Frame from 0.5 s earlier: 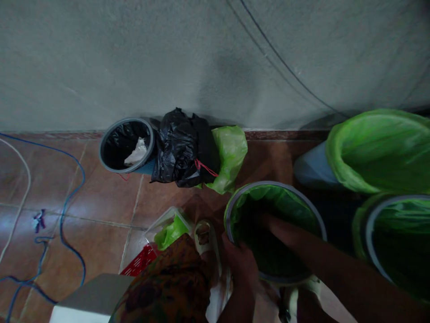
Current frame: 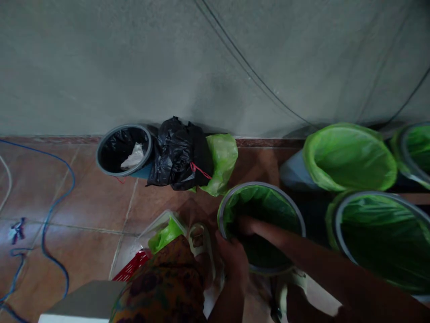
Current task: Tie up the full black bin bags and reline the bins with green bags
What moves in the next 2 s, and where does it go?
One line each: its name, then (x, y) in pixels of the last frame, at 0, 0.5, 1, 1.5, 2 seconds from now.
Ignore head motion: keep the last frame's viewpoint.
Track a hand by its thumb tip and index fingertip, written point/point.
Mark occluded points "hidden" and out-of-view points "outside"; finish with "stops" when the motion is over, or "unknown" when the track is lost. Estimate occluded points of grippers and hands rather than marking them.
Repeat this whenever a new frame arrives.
grey plastic bin rim ring: (262, 227) (263, 225) (263, 226) (265, 221) (253, 230)
left hand: (230, 240)/(225, 228) (232, 235)/(224, 221) (226, 223)/(224, 205) unknown

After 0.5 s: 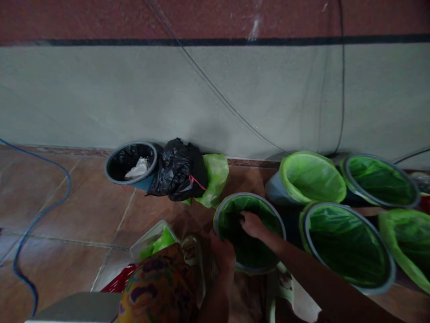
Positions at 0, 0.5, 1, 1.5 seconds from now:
grey plastic bin rim ring: (250, 232) (250, 232) (253, 230) (242, 238)
small bin with green liner: (250, 235) (250, 235) (253, 232) (242, 240)
left hand: (223, 241)/(216, 228) (218, 229)/(217, 212) unknown
right hand: (240, 219)/(238, 216) (251, 201)/(241, 190) (265, 203)/(262, 200) (270, 236)/(274, 229)

